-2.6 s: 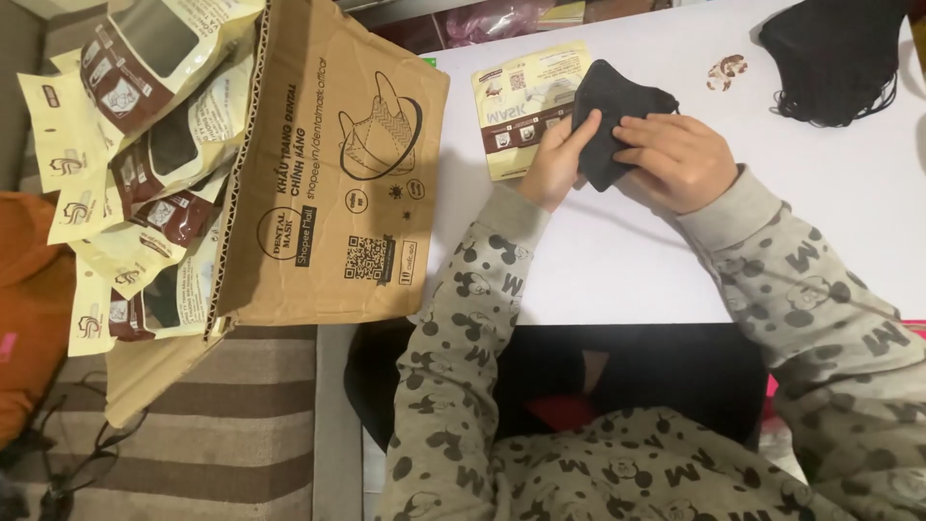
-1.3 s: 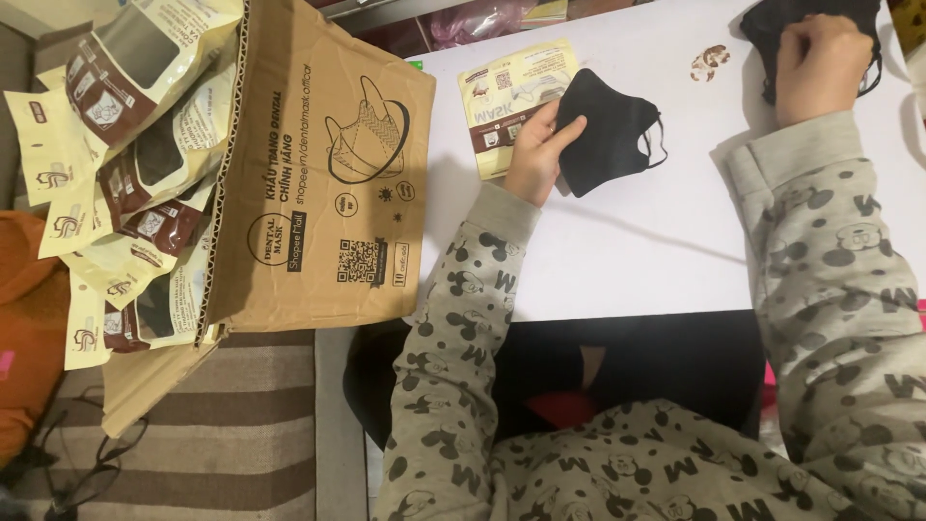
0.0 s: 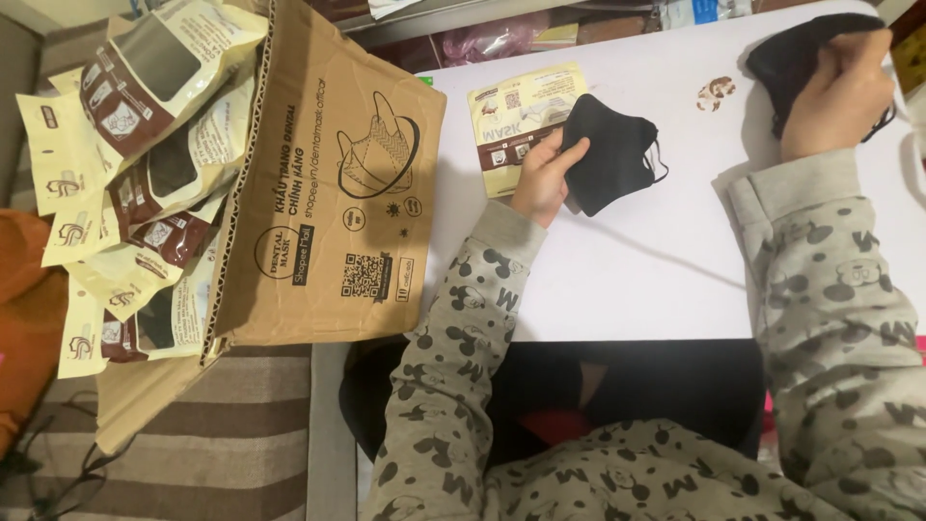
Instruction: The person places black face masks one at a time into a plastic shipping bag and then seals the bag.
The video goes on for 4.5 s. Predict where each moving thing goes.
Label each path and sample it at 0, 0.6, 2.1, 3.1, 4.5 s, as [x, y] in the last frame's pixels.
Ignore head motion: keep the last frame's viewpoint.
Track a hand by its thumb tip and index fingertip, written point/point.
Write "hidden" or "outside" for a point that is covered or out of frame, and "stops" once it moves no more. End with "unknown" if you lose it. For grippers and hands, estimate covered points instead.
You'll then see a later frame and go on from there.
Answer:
black face mask: [807, 58] [614, 125] hidden hidden hidden
black face mask: hidden [788, 66] [788, 66] [803, 57] [601, 126]
left hand: [585, 142]/[590, 120] [565, 130]/[579, 121] [575, 129]/[587, 110] [575, 130]/[586, 111] [566, 127]/[582, 112]
right hand: [836, 55]/[842, 44] [601, 169]/[582, 171] [766, 81]/[792, 50] [828, 95]/[829, 66] [619, 178]/[586, 154]

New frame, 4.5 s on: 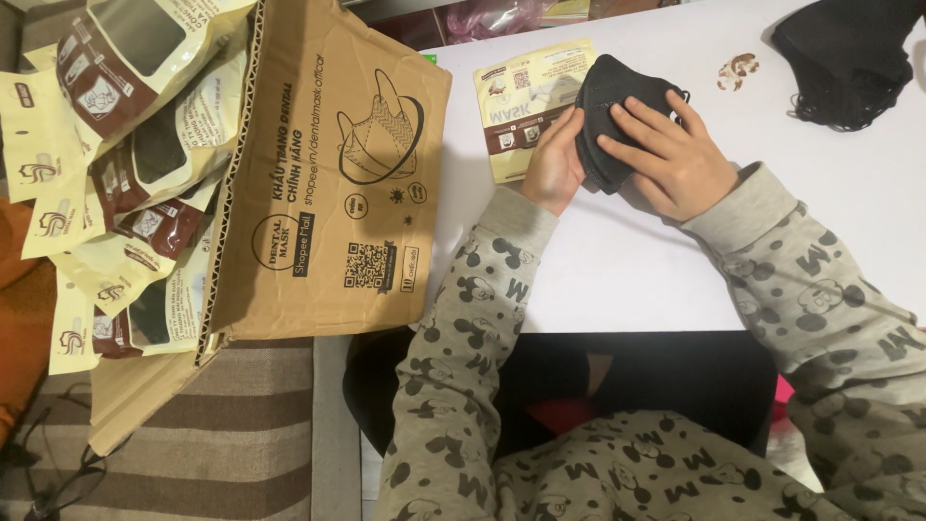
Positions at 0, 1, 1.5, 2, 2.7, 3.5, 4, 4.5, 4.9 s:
stack of black face masks: [619, 120] [636, 133] [642, 151] [636, 135] [624, 128] [627, 125] [618, 123] [620, 121] [633, 131]
black face mask: [845, 55] [845, 55] [845, 55] [845, 55] [837, 31] [730, 59] [629, 110] [629, 113] hidden
left hand: [579, 112]/[595, 95] [604, 120]/[610, 94] [619, 137]/[632, 111] [599, 124]/[591, 105] [587, 116]/[591, 92] [591, 116]/[593, 92] [581, 111]/[604, 88] [583, 108]/[610, 89] [601, 121]/[604, 95]
right hand: [636, 166]/[601, 141] [675, 111]/[684, 67] [659, 120]/[660, 106] [783, 48]/[782, 29] [853, 39]/[847, 31] [770, 73]/[745, 64] [630, 157]/[624, 156] [637, 162]/[625, 161] [666, 120]/[672, 77]

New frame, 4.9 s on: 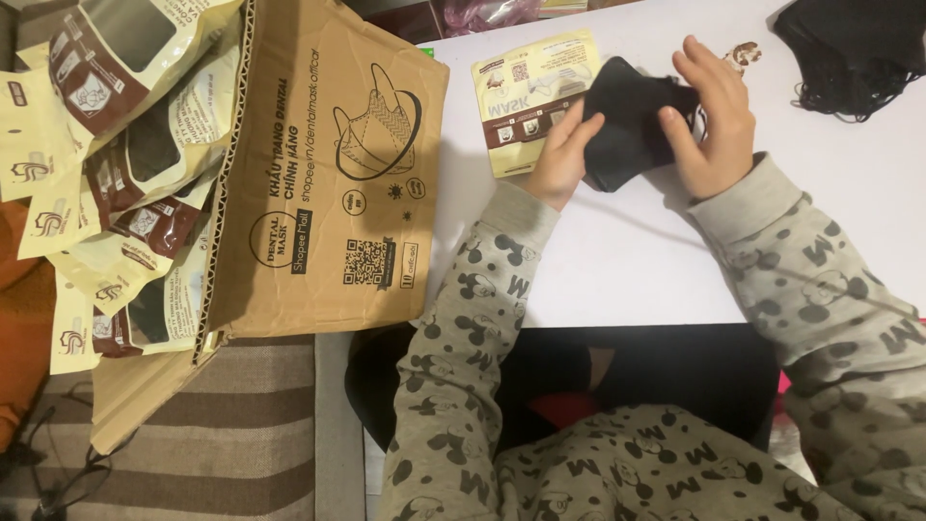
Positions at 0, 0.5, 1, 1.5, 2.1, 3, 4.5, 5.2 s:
stack of black face masks: [632, 123] [640, 138] [629, 122] [633, 124] [633, 123] [621, 119] [643, 141] [639, 119]
black face mask: [849, 46] [849, 46] [849, 46] [833, 33] [748, 54] [633, 111] hidden hidden
left hand: [600, 113]/[603, 86] [610, 123]/[623, 97] [591, 114]/[591, 93] [592, 117]/[584, 99] [592, 116]/[584, 98] [577, 110]/[584, 94] [615, 129]/[625, 106] [601, 116]/[607, 89]
right hand: [666, 111]/[672, 66] [664, 103]/[655, 84] [809, 38]/[843, 5] [838, 42]/[838, 43] [782, 97]/[764, 61] [648, 145]/[613, 139] [681, 96]/[671, 79] [802, 41]/[830, 15]

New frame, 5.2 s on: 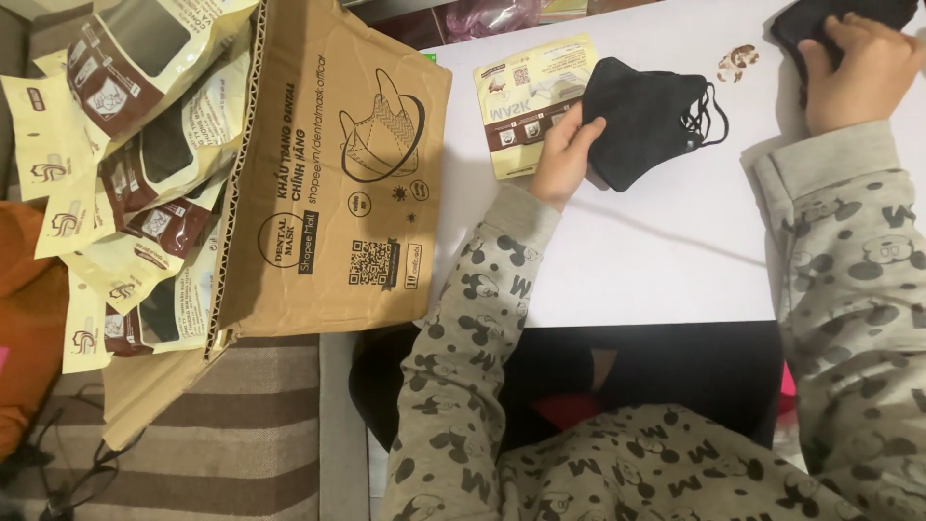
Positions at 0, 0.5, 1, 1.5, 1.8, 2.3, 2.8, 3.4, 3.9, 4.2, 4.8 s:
stack of black face masks: [637, 120] [635, 120] [634, 121] [615, 116] [620, 120] [624, 121] [636, 129] stops
black face mask: [825, 26] [839, 16] [877, 21] [642, 103] [635, 107] [640, 111] hidden hidden hidden hidden hidden
left hand: [600, 118]/[606, 91] [599, 119]/[603, 93] [598, 119]/[604, 92] [594, 118]/[603, 93] [585, 113]/[580, 101] [582, 114]/[585, 101] [602, 117]/[610, 94] [598, 116]/[602, 93] [600, 116]/[609, 93] stops
right hand: [797, 44]/[824, 18] [830, 35]/[822, 31] [870, 35]/[881, 18] [662, 135]/[624, 133] [662, 142]/[622, 148] [663, 146]/[621, 150] [662, 119]/[672, 69] [802, 33]/outside [819, 44]/[821, 36] [819, 47]/[822, 42] [776, 95]/[769, 86]

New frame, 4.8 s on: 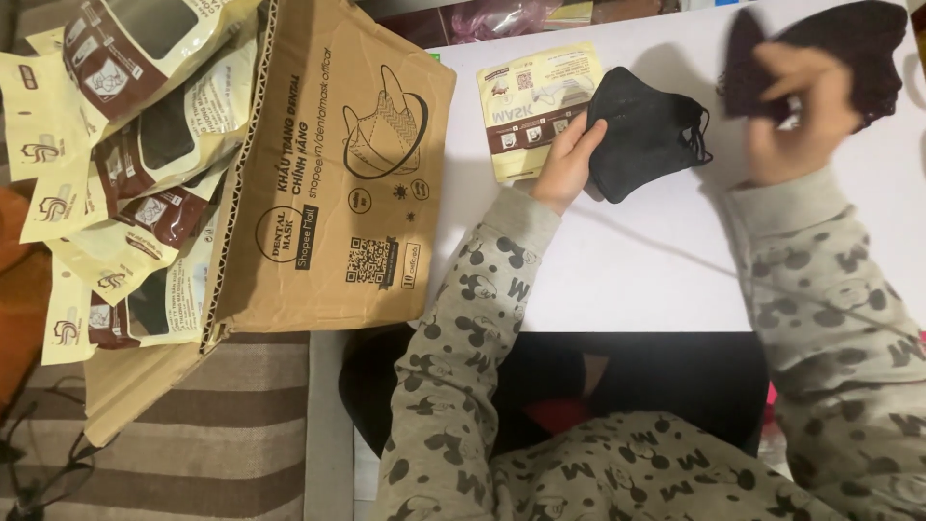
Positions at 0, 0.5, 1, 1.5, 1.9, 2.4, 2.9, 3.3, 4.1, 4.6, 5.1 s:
black face mask: hidden [854, 53] [854, 53] [854, 53] [854, 53] [854, 53] [854, 53] [857, 27] [805, 51] [683, 102] [660, 107]
left hand: [602, 119]/[613, 101] [594, 119]/[585, 110] [594, 119]/[588, 110] [605, 121]/[616, 99] [612, 124]/[618, 104] [616, 131]/[618, 106] [606, 123]/[608, 96] [605, 123]/[608, 99] [598, 123]/[602, 99] [570, 130]/[581, 109] [572, 122]/[585, 103]
right hand: [778, 108]/[772, 99] [670, 153]/[655, 162] [657, 156]/[643, 168] [645, 181]/[628, 163] [673, 113]/[678, 81] [678, 104]/[680, 89] [793, 66]/[829, 38] [832, 51]/[826, 46] [729, 110]/[701, 98] [641, 146]/[620, 154] [640, 156]/[618, 157]

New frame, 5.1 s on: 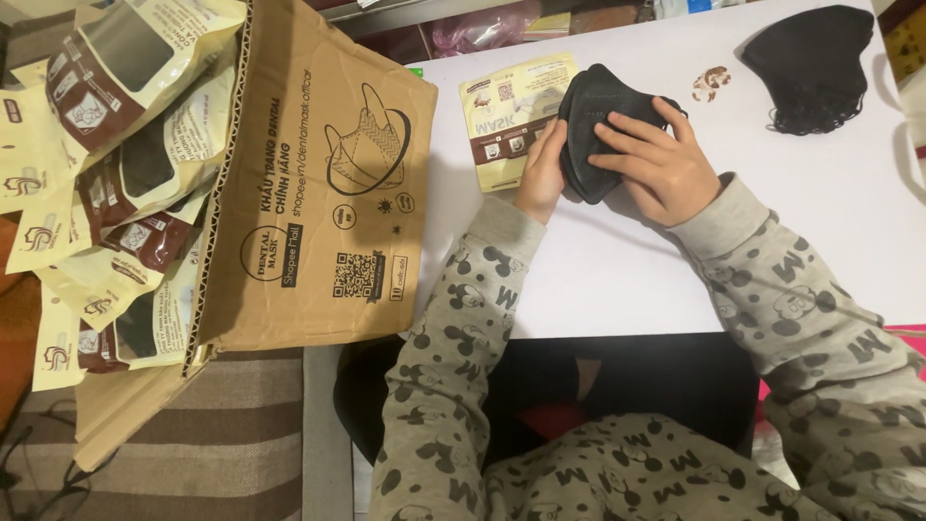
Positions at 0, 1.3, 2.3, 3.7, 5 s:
black face mask: [810, 64] [810, 64] [800, 42] [590, 93] hidden
left hand: [554, 130]/[566, 111] [575, 127]/[574, 106] [569, 124]/[570, 111] [555, 118]/[566, 106] [561, 118]/[552, 88]
right hand: [617, 163]/[596, 165] [760, 62]/[786, 26] [782, 70]/[781, 65] [605, 162]/[608, 158] [764, 75]/[786, 53]

